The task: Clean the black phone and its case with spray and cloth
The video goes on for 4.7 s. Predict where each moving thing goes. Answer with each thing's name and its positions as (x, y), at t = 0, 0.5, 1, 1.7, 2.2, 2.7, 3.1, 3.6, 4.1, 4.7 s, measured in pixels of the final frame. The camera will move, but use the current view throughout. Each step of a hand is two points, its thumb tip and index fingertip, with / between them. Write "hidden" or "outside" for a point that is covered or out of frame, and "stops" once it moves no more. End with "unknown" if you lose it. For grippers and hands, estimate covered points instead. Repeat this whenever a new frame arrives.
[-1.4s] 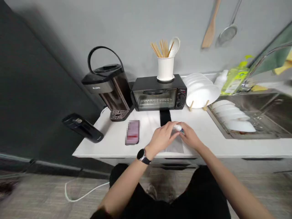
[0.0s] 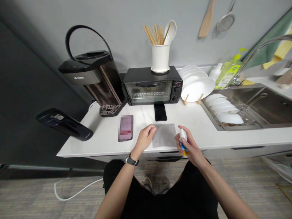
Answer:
small spray bottle with blue label: (184, 143) (183, 142) hidden hidden hidden hidden hidden hidden (191, 113) (191, 111)
small clear bottle cap: hidden hidden hidden hidden hidden hidden hidden hidden (148, 120) (147, 114)
left hand: (155, 128)/(156, 132) (156, 129)/(157, 132) (157, 130)/(157, 133) (153, 127)/(154, 130) (153, 127)/(154, 130) (167, 141)/(166, 129) (180, 161)/(178, 134) (184, 184)/(180, 153) (150, 123)/(149, 118) (150, 116)/(146, 112)

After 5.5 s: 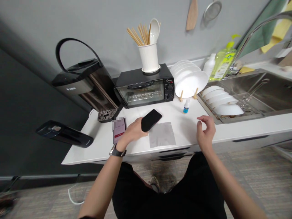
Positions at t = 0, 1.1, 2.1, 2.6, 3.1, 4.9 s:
black smartphone: (151, 120) (165, 141) (166, 133) (160, 126) (162, 131) (157, 112)
translucent phone case with black rim: hidden hidden hidden hidden (168, 119) (151, 140)
left hand: (148, 132)/(148, 121) (161, 158)/(157, 131) (161, 150)/(156, 124) (160, 147)/(154, 122) (161, 145)/(150, 119) (146, 155)/(141, 135)
right hand: (198, 121)/(195, 119) (184, 131)/(173, 125) (180, 124)/(174, 120) unknown

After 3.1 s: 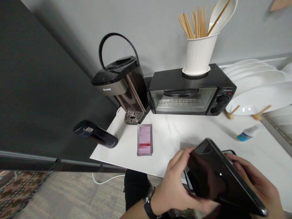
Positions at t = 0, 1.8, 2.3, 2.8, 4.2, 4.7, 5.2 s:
gray cleaning cloth: (187, 147) (187, 147) (212, 168) (279, 176) (193, 150) (211, 148) (200, 153)
black smartphone: (221, 179) (196, 130) stops
translucent phone case with black rim: (227, 155) (185, 169) (188, 163) (199, 164) (209, 158) (201, 158) (206, 160)
left hand: (222, 210)/(197, 148) (177, 187)/(172, 157) (181, 180)/(175, 151) (188, 176)/(186, 149) (192, 166)/(190, 143) (196, 171)/(192, 143) (195, 170)/(191, 143)
right hand: (238, 169)/(229, 161) (222, 165)/(223, 159) (217, 161)/(219, 151) outside (185, 172)/(187, 157) (209, 164)/(208, 152) (209, 173)/(203, 163)

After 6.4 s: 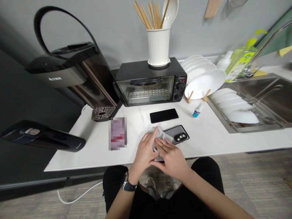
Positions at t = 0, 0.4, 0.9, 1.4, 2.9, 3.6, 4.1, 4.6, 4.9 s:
gray cleaning cloth: (160, 137) (177, 129) (167, 139) (163, 140) (166, 141) (163, 145) (171, 133) (178, 132) (162, 142)
left hand: (157, 147)/(158, 127) (166, 150)/(160, 127) (164, 150)/(160, 127) (163, 149)/(160, 127) (164, 151)/(161, 128) (164, 152)/(163, 130) (166, 151)/(166, 130) (168, 152)/(166, 130) (163, 152)/(163, 130)
right hand: (152, 159)/(154, 144) (177, 143)/(176, 133) (174, 150)/(170, 142) (159, 158)/(157, 146) (164, 159)/(163, 148) (155, 165)/(157, 148) (163, 149)/(167, 135) (176, 144)/(179, 133) (154, 157)/(157, 145)

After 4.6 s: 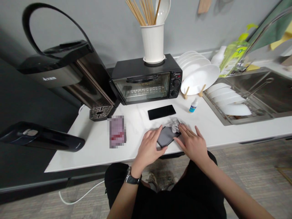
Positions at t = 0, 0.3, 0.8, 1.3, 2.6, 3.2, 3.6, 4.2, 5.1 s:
gray cleaning cloth: (176, 127) (160, 137) (174, 123) (173, 127) (160, 135) (171, 123) (164, 135) (162, 139) (173, 123)
translucent phone case with black rim: (168, 135) (170, 129) (167, 134) (168, 135) (170, 128) (167, 130) (170, 129) (169, 128) (166, 132)
left hand: (166, 146)/(163, 126) (162, 147)/(161, 126) (166, 147)/(163, 126) (165, 147)/(162, 126) (162, 145)/(158, 124) (163, 143)/(159, 123) (162, 145)/(157, 123) (162, 144)/(157, 123) (164, 144)/(159, 123)
right hand: (174, 139)/(176, 128) (153, 152)/(155, 140) (172, 134)/(174, 125) (174, 141)/(174, 131) (157, 147)/(158, 137) (163, 138)/(169, 125) (167, 147)/(166, 136) (162, 149)/(161, 141) (169, 132)/(171, 125)

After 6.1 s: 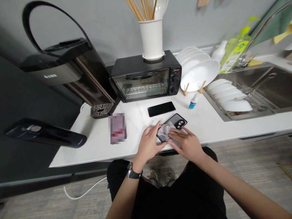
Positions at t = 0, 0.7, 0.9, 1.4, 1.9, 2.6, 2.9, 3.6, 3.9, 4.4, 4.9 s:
gray cleaning cloth: (166, 131) (171, 126) (169, 121) (175, 122) (169, 129) (176, 124) (163, 133) (161, 137) (177, 122) (167, 133) (163, 137)
translucent phone case with black rim: (172, 126) (171, 129) (167, 132) (169, 130) (173, 126) (171, 129) (174, 125) (172, 126) (170, 129) (173, 125) (171, 125)
right hand: (170, 141)/(168, 134) (173, 135)/(173, 126) (166, 132)/(169, 122) (176, 130)/(177, 122) (174, 139)/(171, 131) (177, 135)/(176, 126) (159, 147)/(162, 132) (158, 152)/(159, 140) (177, 134)/(178, 124) (171, 142)/(169, 135) (161, 151)/(161, 141)

